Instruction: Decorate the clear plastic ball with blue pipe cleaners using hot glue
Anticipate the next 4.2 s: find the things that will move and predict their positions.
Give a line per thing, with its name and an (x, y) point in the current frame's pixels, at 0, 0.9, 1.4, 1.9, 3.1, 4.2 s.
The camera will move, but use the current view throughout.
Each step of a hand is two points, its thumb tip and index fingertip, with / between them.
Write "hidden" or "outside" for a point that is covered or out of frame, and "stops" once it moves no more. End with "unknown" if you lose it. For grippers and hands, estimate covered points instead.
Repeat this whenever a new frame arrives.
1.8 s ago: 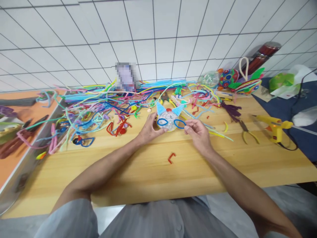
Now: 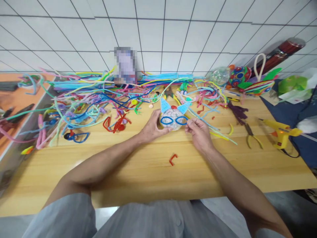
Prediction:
blue pipe cleaner loop: (182, 120) (178, 122) (175, 125) (173, 127) (182, 127) (180, 126)
left hand: (172, 129)/(167, 110) (171, 129)/(163, 110) (170, 127)/(161, 114) (169, 128)/(162, 114) (179, 131)/(166, 112) (177, 132)/(165, 112)
right hand: (185, 119)/(188, 124) (181, 121)/(183, 125) (180, 125)/(180, 127) (178, 127)/(182, 122) (182, 127)/(189, 125) (182, 130)/(180, 123)

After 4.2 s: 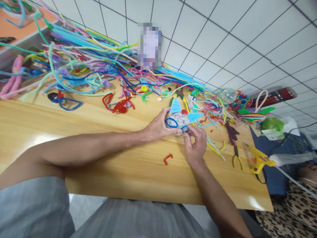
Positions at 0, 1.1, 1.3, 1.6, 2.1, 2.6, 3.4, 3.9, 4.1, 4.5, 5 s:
clear plastic ball with light blue ears: (179, 120) (179, 122) (179, 122) (179, 122) (179, 121) (180, 121) (180, 122) (179, 122) (179, 122) (178, 121) (184, 125)
right hand: (185, 133)/(186, 126) (185, 134)/(185, 125) (185, 134)/(185, 125) (185, 134)/(185, 125) (185, 133)/(187, 125) (186, 132)/(189, 125) (186, 133)/(190, 126) (186, 133)/(191, 127) (186, 132)/(190, 126) (189, 130)/(188, 128) (193, 135)/(193, 127)

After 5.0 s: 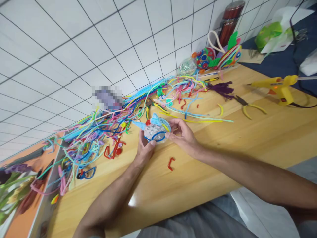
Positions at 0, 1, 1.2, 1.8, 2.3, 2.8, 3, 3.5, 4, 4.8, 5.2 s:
blue pipe cleaner loop: (158, 136) (174, 131) (171, 130) (161, 142) (163, 139) (166, 136) (167, 135) (169, 134) (170, 133) stops
left hand: (155, 141)/(149, 126) (167, 141)/(141, 122) (161, 142)/(144, 122) (158, 149)/(155, 125) (159, 146)/(153, 125) (160, 143)/(153, 128) (161, 143)/(154, 128) (159, 141)/(155, 128) (159, 141)/(156, 128) (163, 138)/(156, 127) (161, 139)/(155, 128)
right hand: (162, 134)/(168, 123) (166, 135)/(168, 125) (167, 133)/(170, 124) (168, 138)/(168, 126) (167, 134)/(169, 124) (168, 132)/(169, 123) stops

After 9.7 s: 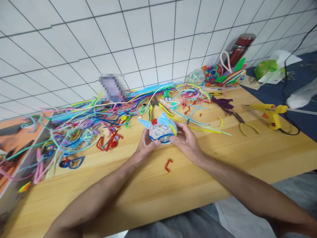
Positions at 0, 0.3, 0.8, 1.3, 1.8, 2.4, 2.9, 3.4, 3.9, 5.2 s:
blue pipe cleaner loop: (165, 138) (166, 138) (168, 136) (172, 134) (172, 134) (170, 136) (170, 138) (170, 139) (171, 138) (162, 137)
right hand: (167, 137)/(170, 124) (168, 137)/(170, 124) (169, 135)/(169, 126) (171, 134)/(169, 127) (171, 134)/(170, 129) (169, 134)/(170, 126) (169, 135)/(169, 128) (168, 134)/(171, 128) (168, 134)/(171, 128) (166, 136)/(174, 134)

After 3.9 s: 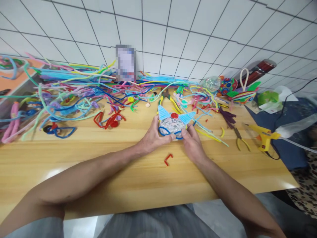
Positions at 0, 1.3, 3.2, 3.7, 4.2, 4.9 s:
clear plastic ball with light blue ears: (172, 125) (170, 125) (167, 121) stops
blue pipe cleaner loop: (179, 134) (174, 130) (165, 121) (167, 124) stops
yellow hot glue gun: (264, 135) (264, 135) (212, 123) (205, 131) stops
left hand: (175, 136)/(167, 119) (169, 131)/(164, 113) (164, 119)/(163, 111) (165, 121)/(164, 115) stops
right hand: (181, 129)/(180, 124) (181, 130)/(184, 131) (201, 129)/(201, 129) (196, 134)/(200, 137) (195, 133)/(200, 138) (195, 133)/(203, 140)

